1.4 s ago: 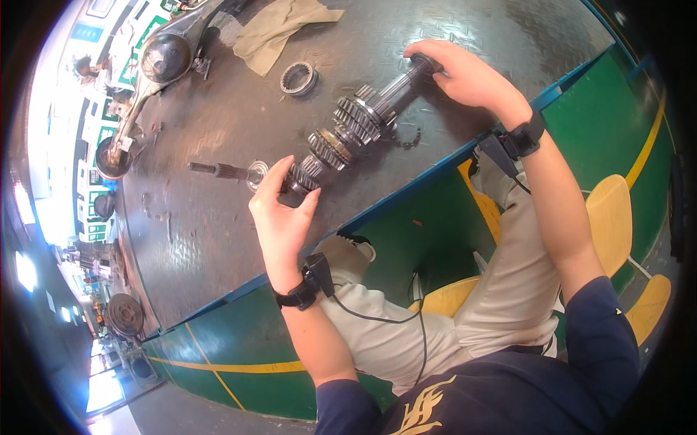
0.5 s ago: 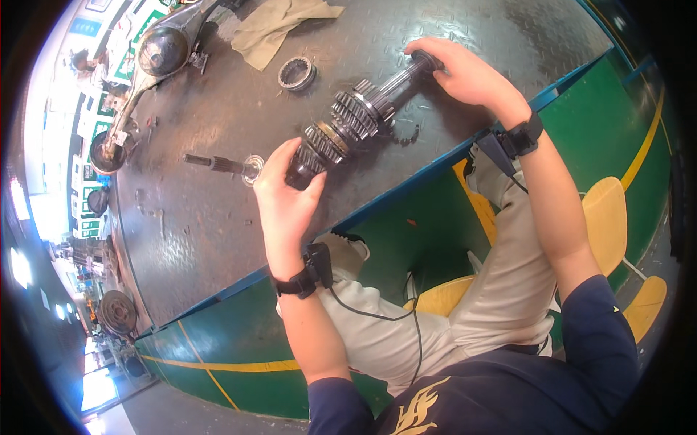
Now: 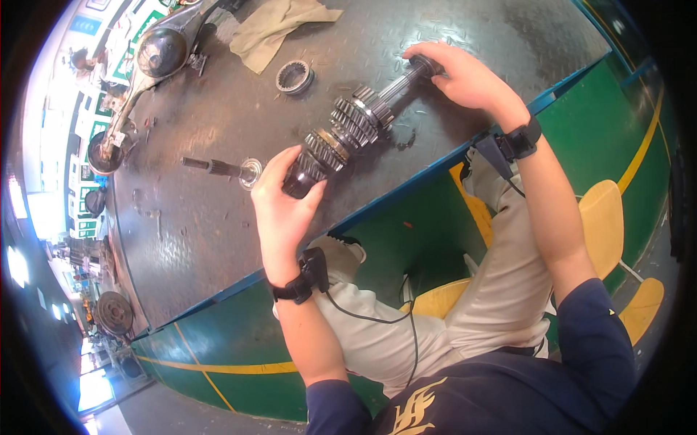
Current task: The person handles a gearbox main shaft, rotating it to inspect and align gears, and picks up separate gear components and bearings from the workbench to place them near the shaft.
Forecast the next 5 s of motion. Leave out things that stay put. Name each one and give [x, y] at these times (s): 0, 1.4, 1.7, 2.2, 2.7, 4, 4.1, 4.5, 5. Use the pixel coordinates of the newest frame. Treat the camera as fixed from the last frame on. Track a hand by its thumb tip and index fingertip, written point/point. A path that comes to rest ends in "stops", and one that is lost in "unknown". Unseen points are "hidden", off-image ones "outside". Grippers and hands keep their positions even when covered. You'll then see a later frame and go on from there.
small helical gear: [307, 169] [304, 176] [309, 170] [301, 177] [308, 172] [316, 167] [312, 176] [316, 166] [309, 184]

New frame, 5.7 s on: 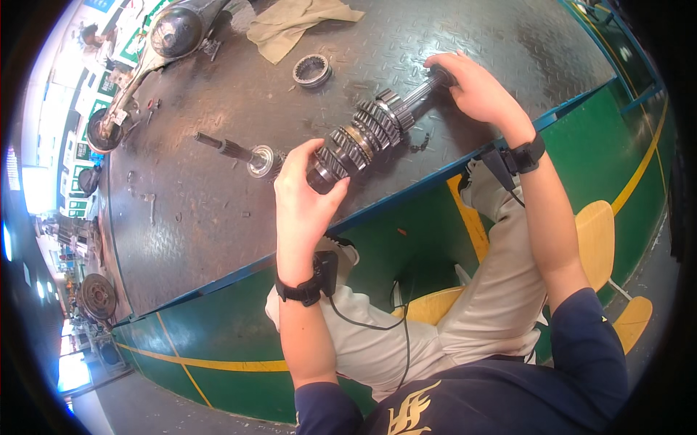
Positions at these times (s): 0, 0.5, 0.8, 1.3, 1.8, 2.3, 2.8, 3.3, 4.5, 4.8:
small helical gear: [330, 166] [315, 174] [326, 164] [323, 170] [328, 165] [319, 170] [327, 161] [321, 167] [327, 161] [320, 165]
left hand: [343, 181]/[322, 142] [330, 185]/[309, 154] [345, 174]/[322, 147] [340, 182]/[313, 147] [343, 177]/[319, 149] [331, 184]/[311, 156] [343, 176]/[323, 150] [334, 182]/[314, 155] [340, 177]/[318, 147] [332, 180]/[314, 152]

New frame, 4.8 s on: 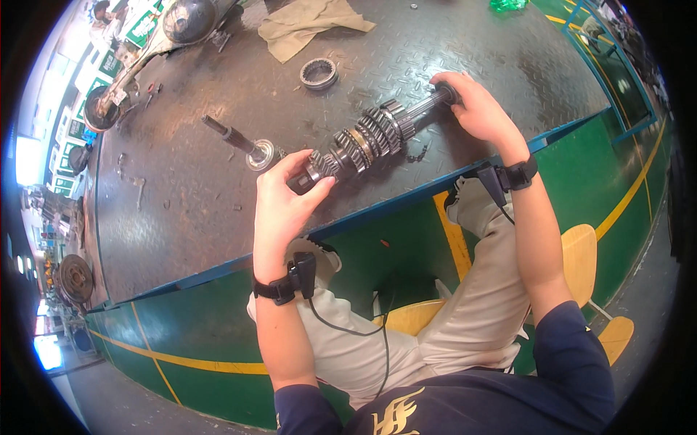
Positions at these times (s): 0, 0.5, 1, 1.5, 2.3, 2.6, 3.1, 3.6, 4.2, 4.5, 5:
dark metal collar: [445, 92] [446, 93] [446, 92] [445, 93] [416, 117] [416, 116] [423, 109] [456, 97] [409, 118] [411, 117] [453, 97]
right hand: [458, 107]/[436, 82] [458, 107]/[436, 82] [459, 107]/[437, 82] [458, 108]/[436, 81] [421, 132]/[393, 100] [418, 133]/[392, 99] [431, 126]/[412, 93] [460, 111]/[447, 79] [413, 134]/[392, 102] [415, 133]/[394, 101] [460, 113]/[444, 81]

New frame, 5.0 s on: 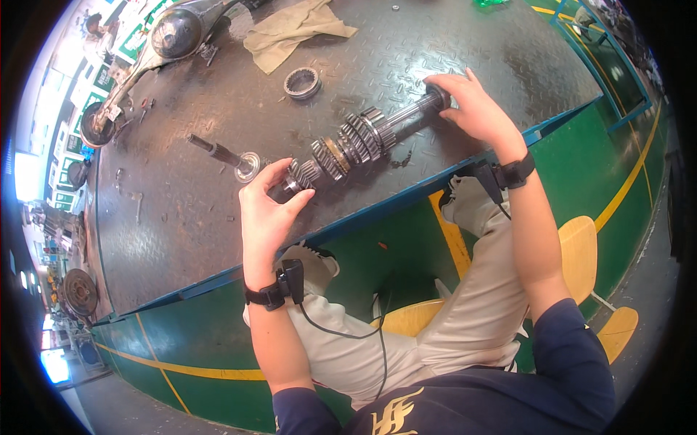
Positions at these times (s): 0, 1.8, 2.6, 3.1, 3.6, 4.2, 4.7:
small helical gear: [295, 177] [295, 176] [286, 183] [309, 168] [308, 169] [297, 175] [300, 174]
dark metal collar: [437, 97] [406, 114] [432, 102] [397, 120] [395, 120] [439, 96] [450, 91]
left hand: [308, 192]/[289, 161] [308, 191]/[289, 159] [298, 199]/[279, 168] [323, 182]/[305, 149] [321, 184]/[303, 151] [309, 191]/[291, 159] [309, 191]/[292, 158]
right hand: [445, 113]/[426, 82] [414, 129]/[392, 98] [440, 116]/[422, 85] [402, 133]/[379, 105] [404, 134]/[380, 104] [447, 110]/[429, 80] [457, 107]/[441, 75]

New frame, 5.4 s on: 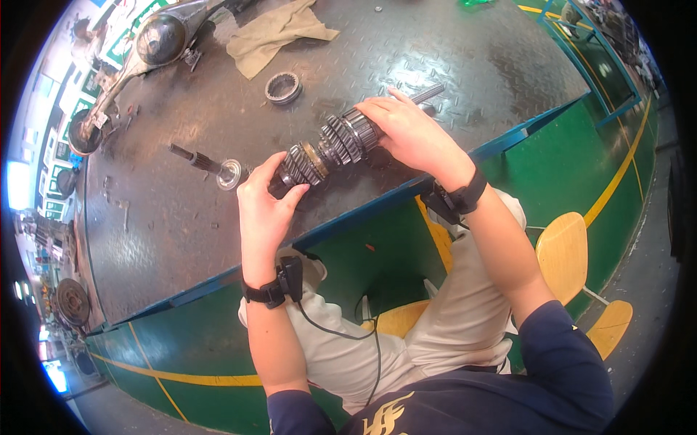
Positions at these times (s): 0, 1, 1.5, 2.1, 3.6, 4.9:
dark metal collar: [375, 125] [418, 99] [399, 110] [382, 120] [425, 101] [403, 109]
left hand: [304, 188]/[284, 155] [293, 197]/[274, 165] [297, 193]/[277, 161] [308, 186]/[288, 153] [291, 191]/[273, 160] [291, 191]/[275, 158]
right hand: [381, 134]/[359, 111] [424, 113]/[406, 83] [407, 124]/[387, 96] [385, 135]/[363, 105] [430, 114]/[416, 85] [411, 123]/[392, 97]

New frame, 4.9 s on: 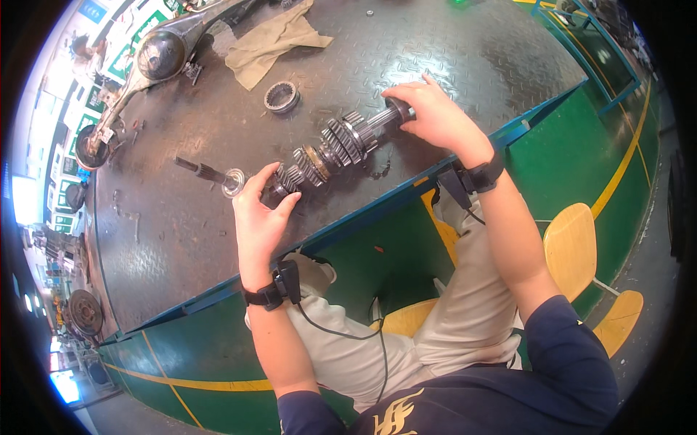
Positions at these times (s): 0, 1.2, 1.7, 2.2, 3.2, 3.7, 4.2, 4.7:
small helical gear: [283, 182] [293, 175] [284, 181] [283, 180] [297, 173] [288, 182] [284, 178] [285, 176]
dark metal collar: [399, 110] [376, 124] [395, 113] [423, 96] [379, 122] [396, 115] [428, 96] [377, 123]
left hand: [294, 196]/[276, 165] [307, 188]/[288, 156] [295, 194]/[277, 162] [295, 195]/[276, 163] [308, 187]/[290, 154] [297, 198]/[279, 166] [295, 194]/[277, 164] [297, 190]/[278, 160]
right hand: [407, 123]/[387, 99] [382, 136]/[358, 111] [401, 126]/[380, 100] [429, 111]/[411, 81] [382, 138]/[360, 111] [403, 127]/[382, 98] [437, 114]/[416, 82] [389, 138]/[365, 109]

